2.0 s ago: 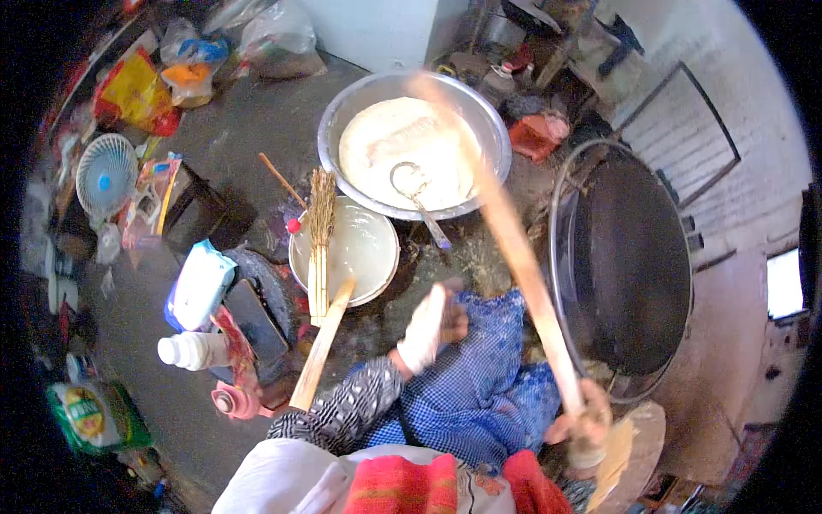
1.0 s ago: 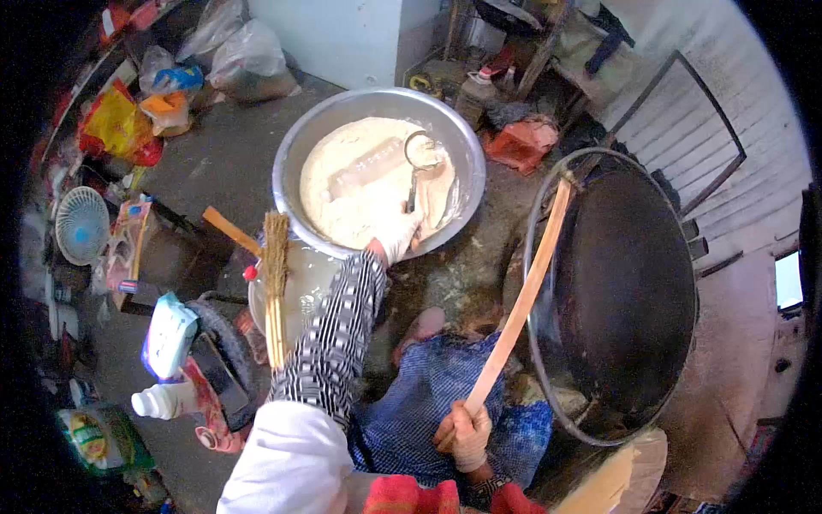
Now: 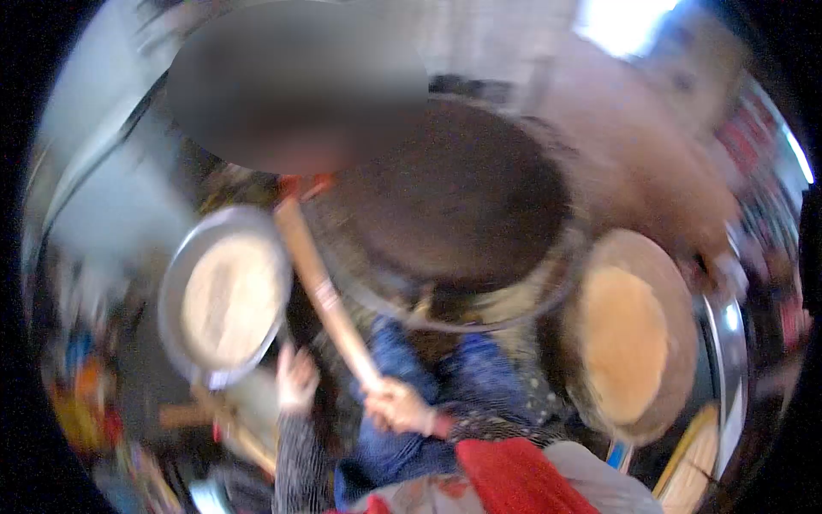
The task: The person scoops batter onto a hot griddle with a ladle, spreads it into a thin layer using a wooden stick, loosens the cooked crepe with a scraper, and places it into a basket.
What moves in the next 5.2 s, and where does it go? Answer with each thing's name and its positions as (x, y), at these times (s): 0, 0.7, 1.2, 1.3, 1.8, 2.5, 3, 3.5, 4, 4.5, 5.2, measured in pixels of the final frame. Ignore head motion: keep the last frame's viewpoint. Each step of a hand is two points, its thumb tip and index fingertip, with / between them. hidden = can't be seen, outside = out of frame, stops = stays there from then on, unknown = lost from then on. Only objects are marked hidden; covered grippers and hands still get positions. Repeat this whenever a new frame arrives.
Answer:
long flat wooden spreading stick: (324, 298) (635, 309) (563, 289) (558, 267) (554, 220) (567, 221) (564, 219) (558, 223) (476, 280) (512, 239) (508, 239)
metal ladle with blue handle: (283, 328) (294, 375) (301, 338) (297, 335) (385, 238) (472, 250) (490, 243) (356, 326) (272, 359) stops
left hand: (291, 340)/(299, 349) (300, 438)/(299, 423) (291, 391)/(298, 400) (278, 379)/(289, 395) (362, 348)/(346, 309) (383, 301)/(409, 278) (407, 301)/(431, 275) (347, 326)/(368, 304) (302, 356)/(281, 335) (441, 342)/(435, 320) (443, 340)/(436, 314)
right hand: (369, 400)/(365, 391) (599, 373)/(594, 368) (531, 376)/(527, 377) (521, 349)/(516, 351) (523, 298)/(523, 303) (555, 272)/(560, 279) (549, 273)/(554, 281) (547, 306)/(543, 307) (515, 325)/(521, 328) (529, 305)/(532, 308) (544, 300)/(553, 300)

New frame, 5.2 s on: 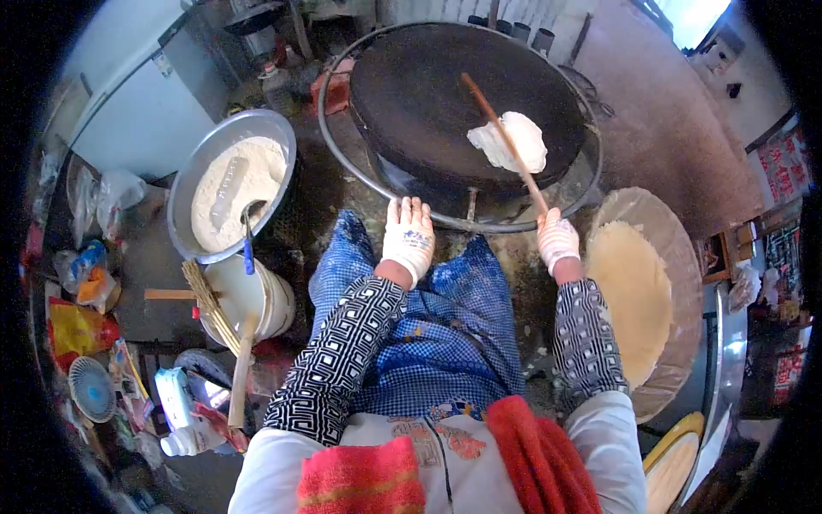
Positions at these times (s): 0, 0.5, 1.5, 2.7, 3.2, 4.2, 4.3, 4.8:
long flat wooden spreading stick: (510, 144) (495, 149) (539, 145) (536, 151) (504, 152) (539, 148) (521, 146) (548, 152)
left hand: (425, 229)/(422, 203) (420, 221)/(416, 203) (381, 209)/(369, 181) (408, 237)/(398, 200) (404, 228)/(396, 195) (399, 219)/(390, 192) (397, 222)/(385, 192) (437, 247)/(429, 210)
right hand: (542, 214)/(552, 218) (540, 218)/(547, 224) (551, 214)/(555, 221) (558, 211)/(556, 221) (544, 217)/(547, 219) (561, 215)/(566, 219) (549, 221)/(553, 224) (565, 219)/(562, 223)

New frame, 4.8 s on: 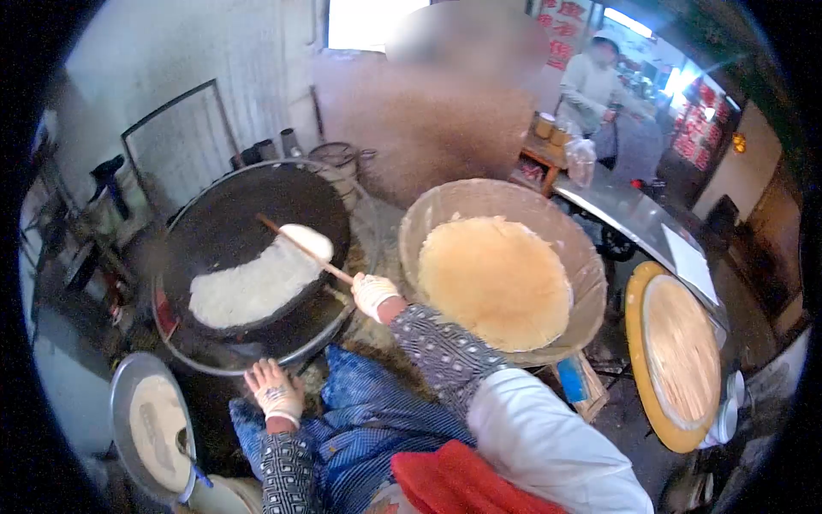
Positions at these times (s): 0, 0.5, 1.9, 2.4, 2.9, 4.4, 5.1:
long flat wooden spreading stick: (308, 252) (299, 261) (295, 253) (273, 286) (304, 251) (331, 269) (286, 272)
round black rotating griddle with metal ring: (257, 251) (244, 256) (224, 272) (218, 279) (244, 258) (231, 277) (245, 247)
left hand: (294, 380)/(268, 360) (273, 381)/(252, 366) (245, 378)/(235, 368) (274, 379)/(260, 368) (280, 378)/(261, 361) (281, 377)/(260, 361) (266, 380)/(243, 365)
right hand: (357, 285)/(361, 288) (356, 293)/(366, 291) (351, 282)/(358, 275) (339, 304)/(347, 298) (342, 288)/(353, 287) (354, 284)/(364, 281) (351, 296)/(359, 293)

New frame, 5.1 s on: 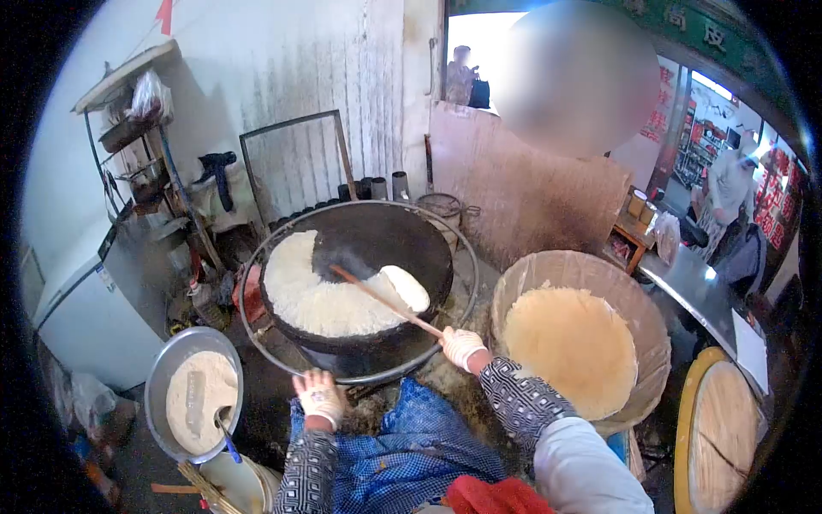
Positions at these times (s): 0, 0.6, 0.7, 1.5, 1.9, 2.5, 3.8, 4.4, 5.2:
long flat wooden spreading stick: (389, 303) (413, 305) (410, 287) (388, 308) (408, 288) (405, 287) (395, 296) stops
left hand: (343, 390)/(324, 372) (355, 395)/(339, 374) (349, 393)/(335, 374) (344, 391)/(328, 371) (359, 396)/(342, 374) (337, 390)/(322, 372) (368, 400)/(353, 376) (343, 394)/(335, 381) unknown

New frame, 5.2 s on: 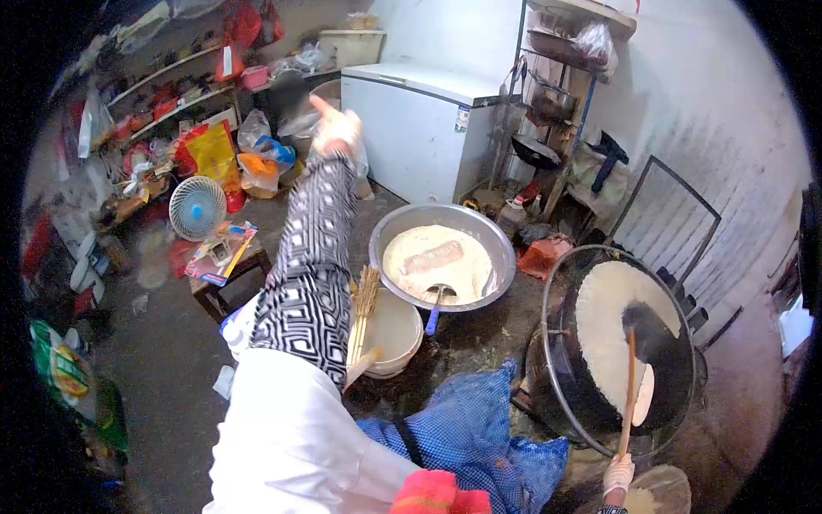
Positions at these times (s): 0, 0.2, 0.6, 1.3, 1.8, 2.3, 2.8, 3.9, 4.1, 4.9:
long flat wooden spreading stick: (631, 396) (640, 388) (640, 397) (649, 405) (647, 401) (631, 386) (635, 379) (647, 396) stops
round black rotating griddle with metal ring: (632, 342) (632, 342) (632, 342) (637, 359) (643, 351) (632, 342) (631, 346) (632, 349) (634, 349) (630, 341)
left hand: (375, 129)/(342, 115) (426, 161)/(405, 141) (561, 423)/(570, 408) (549, 418)/(566, 397) (561, 425)/(569, 408) (550, 402)/(558, 389) (556, 404)/(568, 382) (549, 395)/(560, 373) (559, 422)/(572, 399) (551, 393)/(552, 388)

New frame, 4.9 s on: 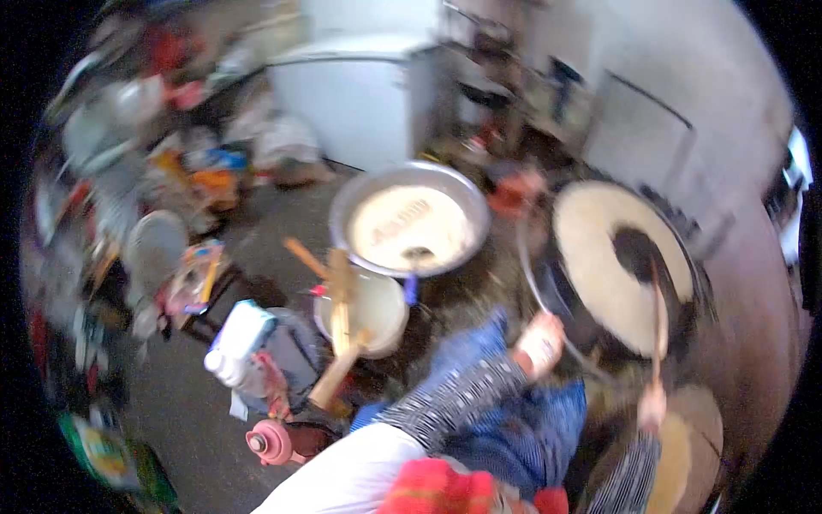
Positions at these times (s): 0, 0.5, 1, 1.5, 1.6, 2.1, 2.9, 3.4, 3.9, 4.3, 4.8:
long flat wooden spreading stick: (659, 324) (646, 329) (634, 323) (659, 323) (646, 330) (666, 334) (660, 335) (641, 339) (634, 359) (639, 377) (648, 339)
round black rotating griddle with metal ring: (624, 267) (629, 276) (641, 280) (644, 279) (646, 283) (647, 286) (646, 287) (643, 288) (639, 292) (650, 291) (642, 284)
left hand: (550, 340)/(550, 334) (550, 335)/(553, 314) (559, 346)/(566, 317) (558, 367)/(568, 339) (562, 366)/(570, 342) (538, 341)/(548, 311) (556, 355)/(565, 331) (564, 350)/(570, 330) (566, 360)/(573, 342) (549, 342)/(564, 323) (534, 323)/(551, 308)
right hand: (647, 385)/(648, 385) (645, 391)/(649, 396) (641, 386)/(643, 391) (645, 388)/(647, 392) (641, 391)/(641, 394) (649, 389)/(647, 391) (649, 391)/(649, 397) (641, 389)/(641, 395) (633, 414)/(635, 419) (629, 433)/(629, 438) (637, 388)/(636, 391)

